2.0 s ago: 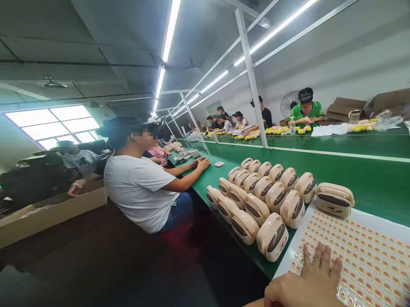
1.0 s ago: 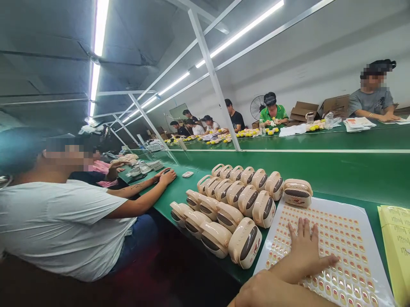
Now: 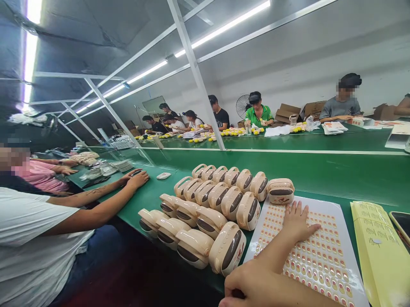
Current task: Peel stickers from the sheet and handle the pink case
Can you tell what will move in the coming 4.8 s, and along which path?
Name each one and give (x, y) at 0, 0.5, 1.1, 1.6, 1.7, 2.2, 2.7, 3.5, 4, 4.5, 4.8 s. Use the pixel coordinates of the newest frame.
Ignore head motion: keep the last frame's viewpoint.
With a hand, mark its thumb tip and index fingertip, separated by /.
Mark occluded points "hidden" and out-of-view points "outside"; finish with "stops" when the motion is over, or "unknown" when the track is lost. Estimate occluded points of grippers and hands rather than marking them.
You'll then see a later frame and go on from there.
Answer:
right hand: outside/(228, 306) outside (228, 304)/(235, 302) (230, 306)/(231, 304) (231, 305)/(232, 304) (231, 305)/(231, 303) (230, 304)/(230, 302) (232, 303)/(231, 303) (233, 302)/(231, 299) (233, 300)/(230, 297) (231, 302)/(229, 300)

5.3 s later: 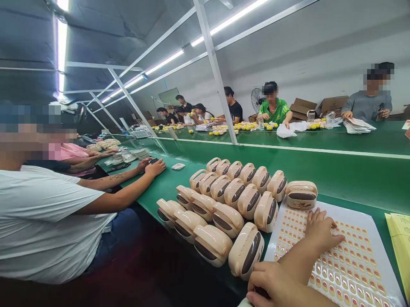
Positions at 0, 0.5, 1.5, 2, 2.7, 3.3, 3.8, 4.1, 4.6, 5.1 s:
left hand: (348, 237)/(337, 228) (347, 234)/(338, 228) (360, 243)/(339, 225) (360, 244)/(339, 227) (362, 241)/(339, 226) (357, 237)/(340, 227) (359, 240)/(336, 225) (360, 240)/(338, 227) (357, 238)/(339, 225) (355, 242)/(340, 228)

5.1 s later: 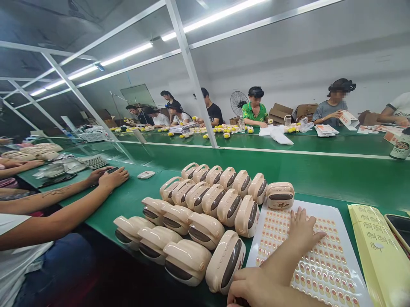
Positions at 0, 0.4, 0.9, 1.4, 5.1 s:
right hand: outside outside outside outside (294, 221)/(297, 216)

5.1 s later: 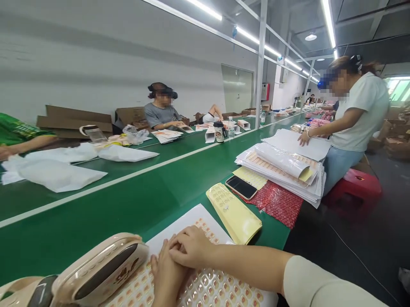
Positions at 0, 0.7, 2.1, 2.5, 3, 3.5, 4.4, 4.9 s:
right hand: (167, 258)/(171, 248) (174, 257)/(171, 243) (169, 267)/(175, 256) (178, 242)/(182, 236) (186, 234)/(190, 231) (188, 234)/(191, 231) (187, 233)/(191, 231) (186, 235)/(189, 235)

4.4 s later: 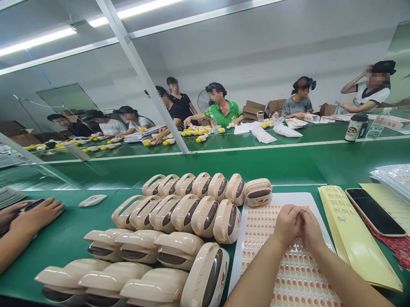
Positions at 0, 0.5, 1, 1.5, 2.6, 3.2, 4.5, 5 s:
right hand: (298, 211)/(298, 211) (296, 211)/(295, 212) (295, 212)/(294, 214) stops

